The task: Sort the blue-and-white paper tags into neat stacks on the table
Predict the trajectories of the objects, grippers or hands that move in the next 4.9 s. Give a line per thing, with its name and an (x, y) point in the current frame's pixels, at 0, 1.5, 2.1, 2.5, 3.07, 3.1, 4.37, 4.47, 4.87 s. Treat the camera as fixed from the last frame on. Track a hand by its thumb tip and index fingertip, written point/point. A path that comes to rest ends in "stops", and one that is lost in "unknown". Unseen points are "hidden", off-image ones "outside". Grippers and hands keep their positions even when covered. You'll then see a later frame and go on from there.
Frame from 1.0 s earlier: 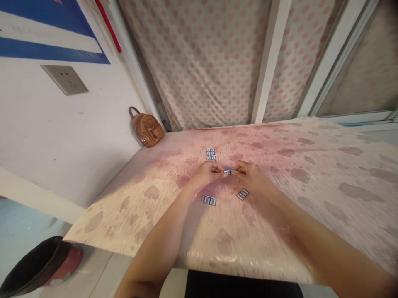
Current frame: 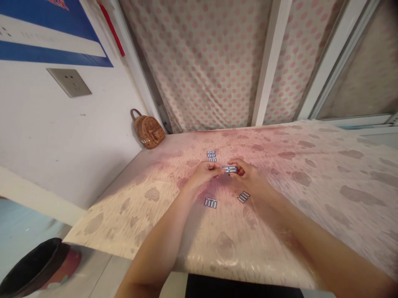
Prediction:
small bunch of blue-and-white paper tags: (229, 170) (220, 163) (218, 163) (218, 162) (232, 171) (233, 171) (219, 164) stops
blue-and-white paper tag: (211, 204) (211, 206) (210, 207) (216, 190) (235, 174) (234, 174) hidden hidden hidden
blue-and-white paper tag: (244, 197) (244, 197) (244, 197) (244, 197) (244, 197) (244, 197) (242, 197) (241, 193) (235, 179)
left hand: (227, 170)/(223, 174) (215, 164)/(214, 165) (214, 164)/(213, 165) (213, 163)/(212, 164) (234, 176)/(226, 173) (234, 175)/(226, 172) (216, 166)/(214, 167) stops
right hand: (233, 174)/(229, 167) (217, 200)/(214, 201) (213, 210)/(215, 206) (222, 189)/(218, 190) (237, 169)/(236, 170) (237, 169)/(236, 170) (245, 199)/(251, 196) unknown

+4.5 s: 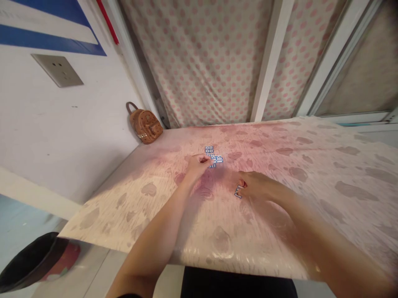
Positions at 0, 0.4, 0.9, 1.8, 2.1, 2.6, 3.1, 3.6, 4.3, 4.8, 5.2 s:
small bunch of blue-and-white paper tags: (217, 159) (219, 159) (228, 160) (229, 159) (229, 160) (227, 159) (226, 159) (229, 158) stops
blue-and-white paper tag: (238, 188) (233, 175) (233, 160) hidden hidden hidden hidden hidden hidden hidden hidden
left hand: (214, 161)/(213, 162) (215, 161)/(213, 163) (224, 162)/(222, 165) (227, 161)/(224, 165) (227, 161)/(225, 165) (224, 159)/(222, 163) (222, 158)/(221, 161) (225, 159)/(223, 162) (228, 161)/(225, 164) stops

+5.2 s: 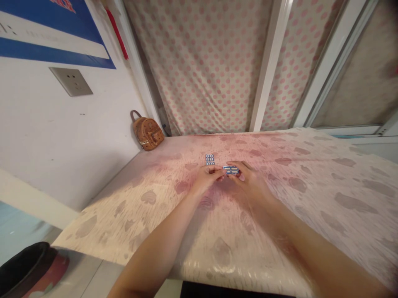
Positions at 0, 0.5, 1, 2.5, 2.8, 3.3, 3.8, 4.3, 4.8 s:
right hand: (231, 174)/(227, 166) (238, 169)/(238, 172) (234, 174)/(232, 170) (235, 170)/(236, 175) (234, 170)/(235, 176) (234, 171)/(234, 175) (234, 171)/(235, 170) (236, 170)/(238, 173) (236, 170)/(235, 167)

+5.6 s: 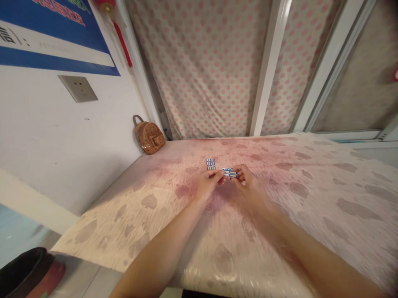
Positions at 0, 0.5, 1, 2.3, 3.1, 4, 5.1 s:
small bunch of blue-and-white paper tags: (230, 173) (229, 173) (231, 173) (225, 181) (225, 186) (228, 177) (227, 180)
left hand: (226, 171)/(226, 175) (226, 171)/(227, 175) (228, 173)/(228, 176) (224, 173)/(222, 184) (223, 182)/(225, 184) (226, 179)/(226, 180) (223, 178)/(221, 180)

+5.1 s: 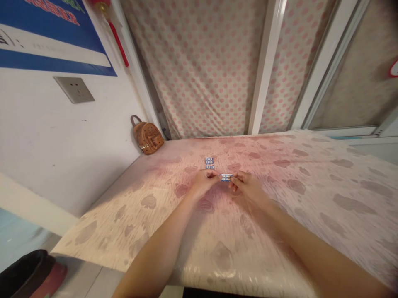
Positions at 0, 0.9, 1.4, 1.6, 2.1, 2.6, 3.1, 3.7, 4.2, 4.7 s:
small bunch of blue-and-white paper tags: (226, 178) (213, 184) (213, 184) (213, 184) (213, 184) (213, 184) (213, 184) hidden hidden hidden
pile of blue-and-white paper tags: (209, 164) (209, 164) (209, 164) (209, 164) (209, 164) (209, 164) (217, 167) (221, 192) (220, 189) (228, 190)
left hand: (222, 176)/(220, 178) (212, 184)/(206, 186) (205, 175)/(208, 176) (202, 174)/(207, 171) (201, 175)/(206, 167) (202, 171)/(205, 165) (220, 166)/(215, 159) (222, 173)/(220, 165) (229, 176)/(227, 168) (226, 177)/(226, 170)
right hand: (231, 177)/(231, 181) (234, 177)/(232, 181) (235, 177)/(232, 180) (234, 177)/(232, 180) (234, 177)/(232, 181) (233, 179)/(231, 183) (234, 178)/(231, 182) (238, 174)/(234, 177) (237, 175)/(233, 177) (241, 172)/(237, 175)

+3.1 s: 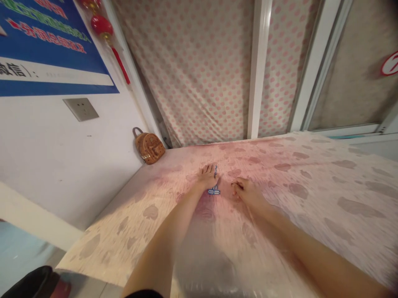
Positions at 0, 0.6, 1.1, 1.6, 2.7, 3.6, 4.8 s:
pile of blue-and-white paper tags: (215, 175) (219, 200) (220, 198) (226, 198) (232, 197) (233, 212) (225, 209)
left hand: (220, 174)/(215, 167) (222, 181)/(220, 172) (230, 183)/(227, 175) (226, 185)/(226, 177) (230, 202)/(228, 189) (227, 202)/(230, 188) (208, 186)/(200, 189)
right hand: (234, 185)/(232, 190) (238, 181)/(234, 184) (237, 182)/(233, 185) (240, 179)/(237, 182) (243, 179)/(238, 178) (243, 176)/(239, 176) (240, 178)/(234, 178)

